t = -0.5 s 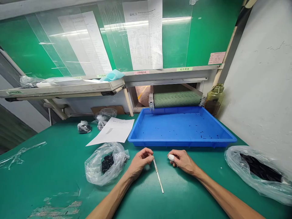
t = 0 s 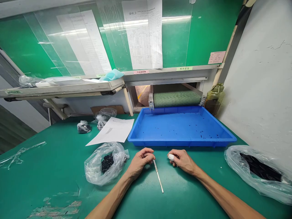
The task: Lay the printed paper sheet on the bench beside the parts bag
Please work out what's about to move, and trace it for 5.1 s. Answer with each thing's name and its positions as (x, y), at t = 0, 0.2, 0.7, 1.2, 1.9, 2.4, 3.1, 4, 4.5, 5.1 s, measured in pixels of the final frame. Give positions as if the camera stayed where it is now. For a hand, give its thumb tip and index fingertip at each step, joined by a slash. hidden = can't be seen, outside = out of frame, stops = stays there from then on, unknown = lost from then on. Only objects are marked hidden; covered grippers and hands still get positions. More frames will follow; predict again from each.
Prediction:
left hand: (154, 155)/(153, 153) (152, 152)/(153, 152) (150, 150)/(148, 157) (152, 152)/(149, 160) (150, 151)/(148, 160) (154, 157)/(149, 159) (154, 157)/(148, 160) (153, 157)/(147, 158) (153, 155)/(150, 157) (154, 157)/(153, 157)

